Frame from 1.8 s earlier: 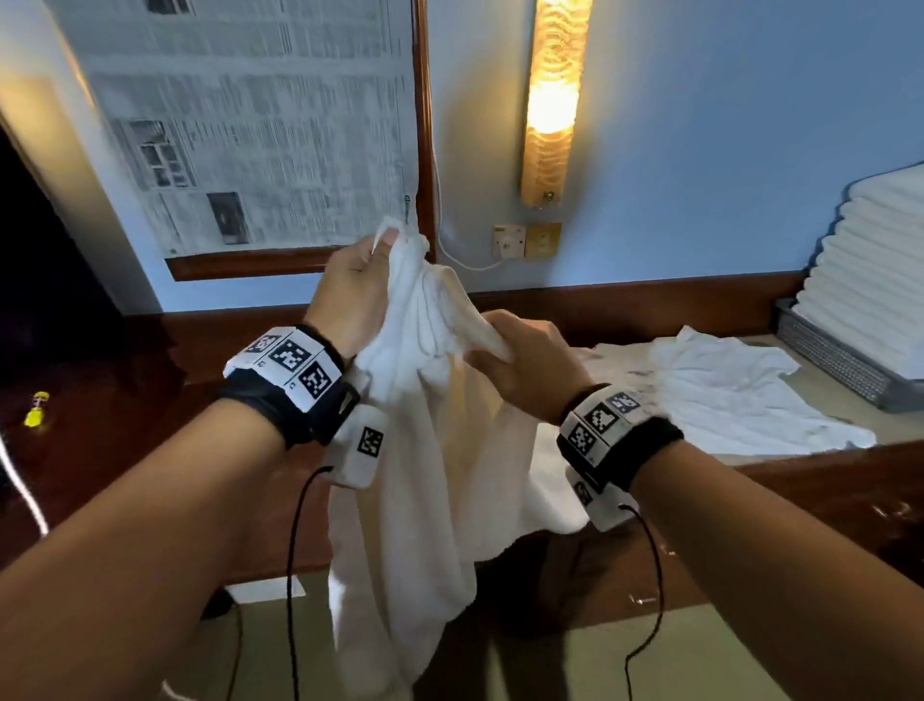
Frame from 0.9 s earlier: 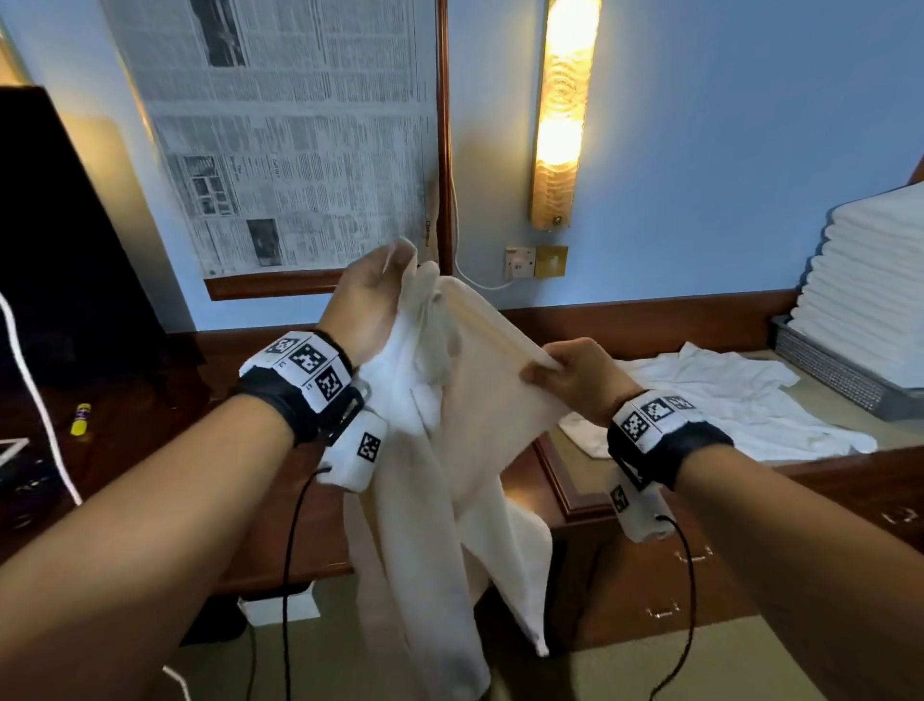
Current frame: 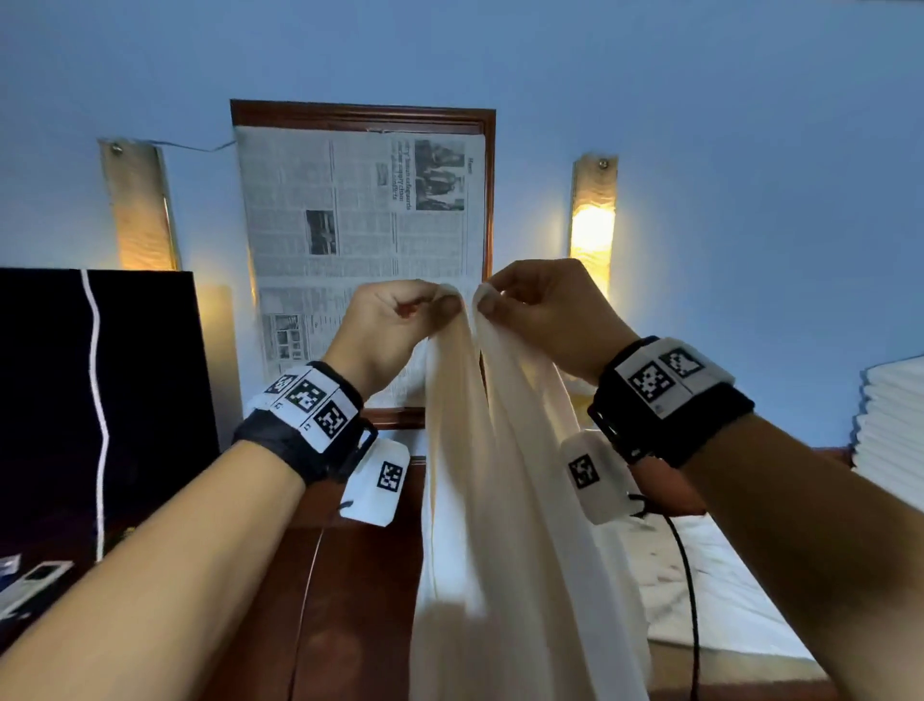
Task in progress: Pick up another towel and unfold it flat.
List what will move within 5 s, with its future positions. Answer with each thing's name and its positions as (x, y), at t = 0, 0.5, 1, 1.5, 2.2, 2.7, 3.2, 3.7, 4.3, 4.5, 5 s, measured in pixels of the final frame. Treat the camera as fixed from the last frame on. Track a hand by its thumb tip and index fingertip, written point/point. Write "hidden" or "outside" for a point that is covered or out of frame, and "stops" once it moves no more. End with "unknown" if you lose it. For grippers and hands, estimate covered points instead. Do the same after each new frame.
white hotel towel with gold lettering: (508, 528) (486, 466) (450, 490) (478, 562) (517, 581) (475, 609) (488, 630) (440, 614) (416, 644) (424, 649) (490, 586)
left hand: (452, 302)/(460, 289) (463, 262)/(472, 269) (446, 282)/(427, 286) (473, 362)/(480, 381) (435, 385)/(443, 396) (369, 400)/(380, 412) (500, 445)/(497, 463) (420, 416)/(405, 438) (415, 433)/(400, 448) (477, 477)/(479, 491) (461, 447)/(474, 457)
right hand: (479, 290)/(482, 306) (481, 237)/(475, 255) (457, 273)/(432, 296) (473, 345)/(482, 359) (571, 556)/(585, 576) (711, 680)/(723, 686) (502, 498)/(504, 509) (501, 637)/(511, 661) outside/(602, 692) (494, 529)/(498, 502) (489, 383)/(485, 391)

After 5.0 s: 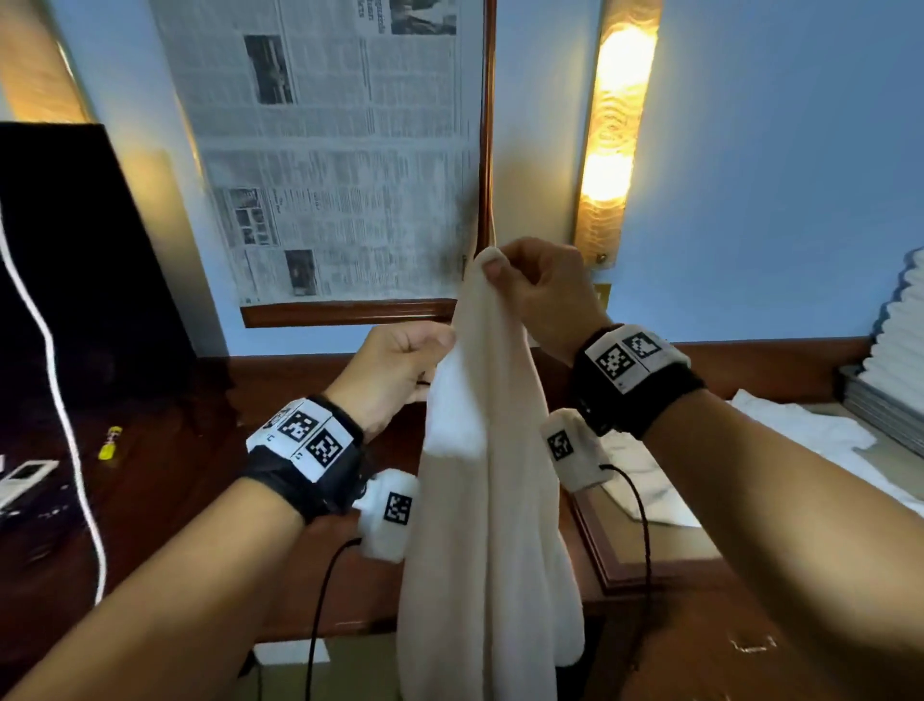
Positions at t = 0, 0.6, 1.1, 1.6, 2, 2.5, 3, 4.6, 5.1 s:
white hotel towel with gold lettering: (488, 499) (556, 433) (577, 472) (567, 531) (535, 536) (506, 490) (485, 501) (374, 608) (367, 540)
left hand: (453, 342)/(469, 353) (543, 352)/(531, 355) (516, 432)/(487, 452) (515, 397)/(515, 416) (520, 476)/(501, 498) (410, 504)/(404, 562) (305, 497)/(292, 528) (77, 545)/(90, 536) unknown
right hand: (489, 259)/(483, 270) (585, 144)/(576, 164) (650, 207)/(643, 228) (550, 384)/(544, 379) (533, 358)/(532, 366) (540, 298)/(541, 301) (556, 345)/(552, 356) (625, 493)/(624, 496) (593, 440)/(588, 420)

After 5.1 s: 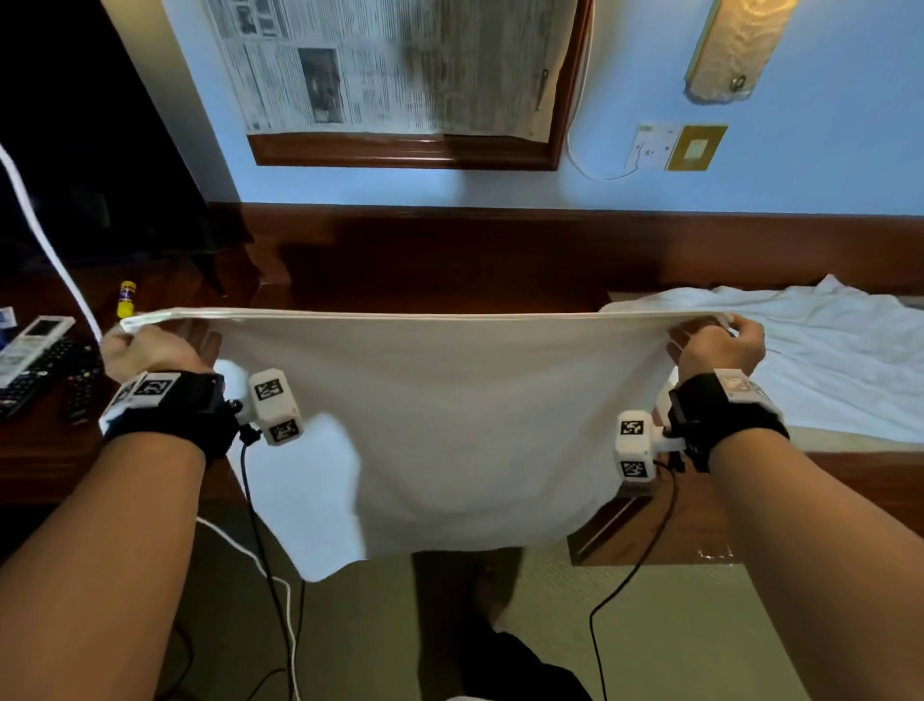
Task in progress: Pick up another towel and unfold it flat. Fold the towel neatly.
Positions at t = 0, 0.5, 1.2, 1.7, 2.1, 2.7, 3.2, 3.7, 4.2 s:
white hotel towel with gold lettering: (433, 426) (442, 333) (434, 374) (432, 373) (430, 367) stops
right hand: (718, 339)/(717, 314) (611, 233)/(615, 222) (517, 358)/(528, 338) (518, 378)/(530, 356) (517, 413)/(533, 390) (522, 432)/(539, 406) (590, 449)/(601, 439) (611, 449)/(619, 454) (598, 428)/(604, 436)

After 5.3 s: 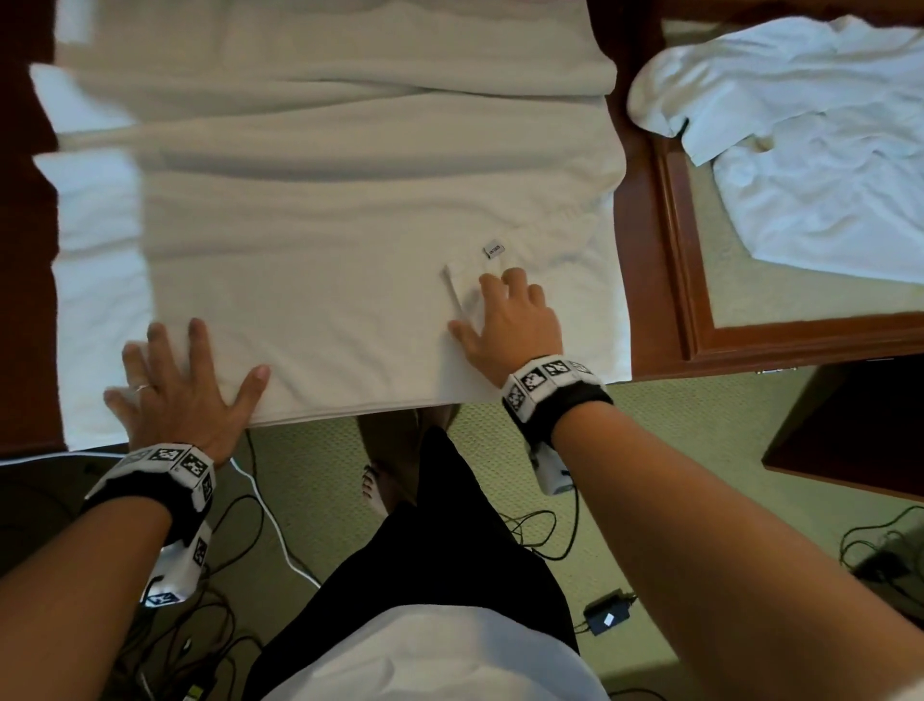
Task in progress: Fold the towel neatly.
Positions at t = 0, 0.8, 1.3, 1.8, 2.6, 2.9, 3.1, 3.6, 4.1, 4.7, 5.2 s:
white hotel towel with gold lettering: (339, 202) (351, 220) (346, 224) (348, 245) (354, 137) (348, 194) (348, 194) (348, 194) (348, 194) (348, 194) (367, 192)
left hand: (259, 370)/(193, 330) (295, 454)/(261, 359) (163, 449)/(178, 412) (66, 360)/(84, 377) (125, 196)/(124, 153) (242, 311)/(206, 260) (252, 337)/(211, 288) (327, 348)/(297, 288) (279, 327)/(263, 262) (195, 162)/(181, 154) (199, 81)/(208, 37)
right hand: (459, 323)/(488, 295) (523, 420)/(529, 337) (590, 365)/(580, 351) (625, 289)/(610, 295) (574, 159)/(562, 136) (493, 284)/(505, 232) (488, 298)/(505, 249) (510, 280)/(522, 230) (448, 313)/(456, 257) (488, 177)/(488, 161) (512, 75)/(499, 31)

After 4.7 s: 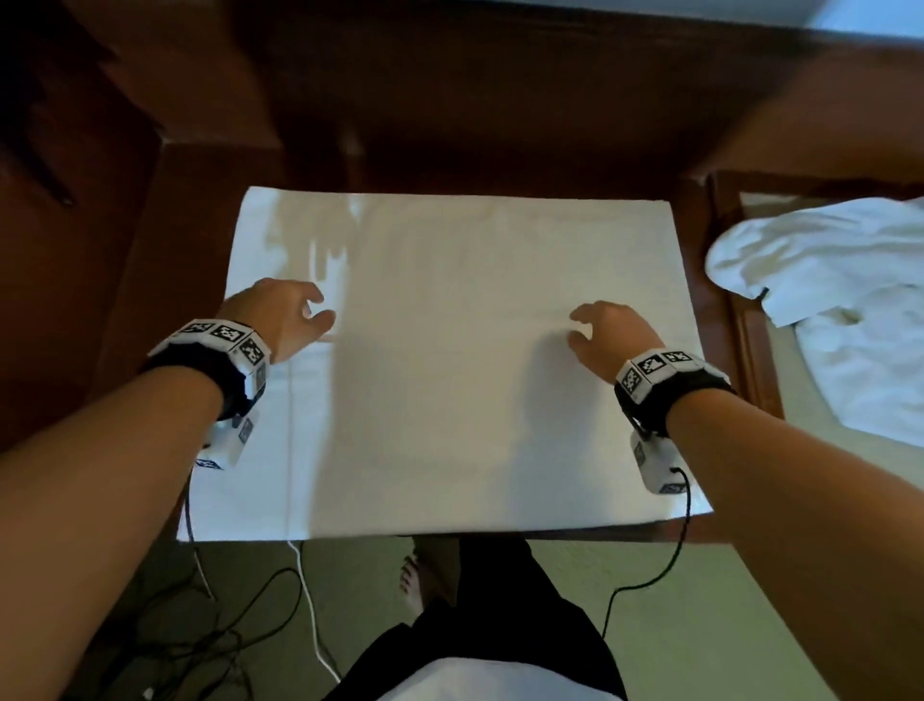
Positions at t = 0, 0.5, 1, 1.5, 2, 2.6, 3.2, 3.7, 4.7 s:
white hotel towel with gold lettering: (455, 358) (464, 332) (474, 314) (454, 418) (458, 417) (459, 426) stops
left hand: (332, 310)/(321, 298) (339, 232)/(352, 199) (327, 184)/(325, 174) (301, 420)/(293, 397) (319, 495)/(338, 444) (333, 522)/(343, 472) (355, 491)/(340, 440) (345, 446)/(310, 392) (423, 451)/(400, 399)
right hand: (572, 331)/(572, 314) (598, 235)/(588, 199) (619, 193)/(624, 179) (653, 403)/(661, 392) (671, 480)/(651, 439) (688, 515)/(667, 454) (534, 484)/(533, 449) (454, 456)/(469, 408) (604, 408)/(630, 364)

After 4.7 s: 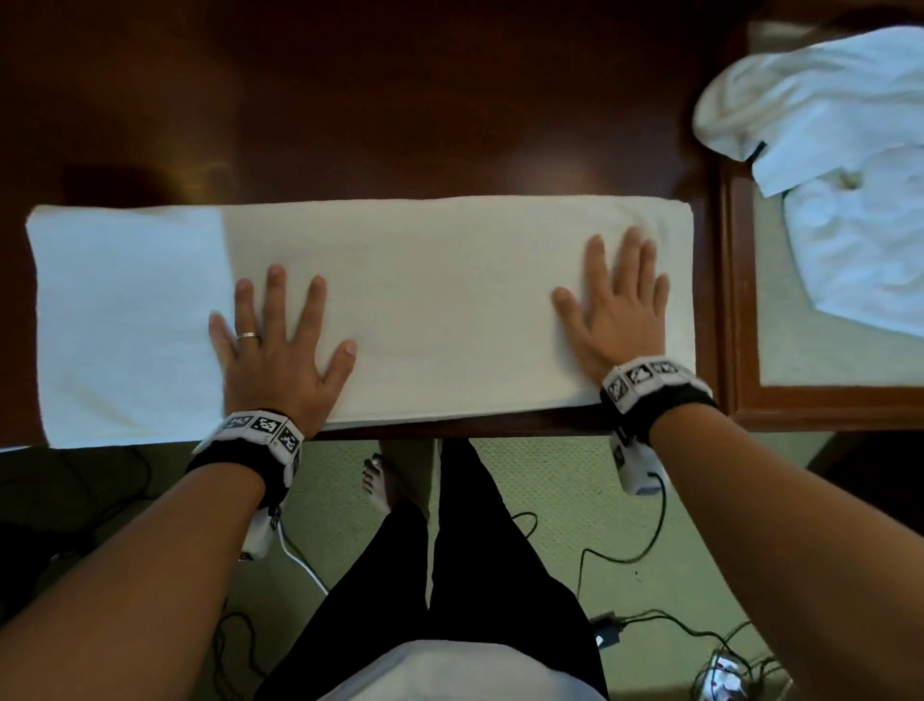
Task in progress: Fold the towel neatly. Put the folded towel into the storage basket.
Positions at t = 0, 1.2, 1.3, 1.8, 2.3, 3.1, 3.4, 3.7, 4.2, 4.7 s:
white hotel towel with gold lettering: (368, 315) (515, 206) (572, 143) (512, 201) (514, 233) (508, 255) (507, 272) (507, 272) (504, 272) (547, 305)
left hand: (345, 347)/(315, 288) (374, 320)/(351, 297) (385, 330)/(371, 311) (333, 239)/(339, 206) (366, 284)/(384, 273) (425, 299)/(448, 251) (385, 294)/(414, 236) (503, 229)/(532, 169) (436, 262)/(389, 239) (522, 308)/(486, 274)
right hand: (558, 293)/(592, 241) (804, 41)/(820, 33) outside (509, 284)/(516, 238) (521, 382)/(521, 346) (485, 325)/(512, 305) (519, 368)/(564, 341) (538, 236)/(576, 191) (543, 336)/(580, 344) (585, 372)/(606, 378)

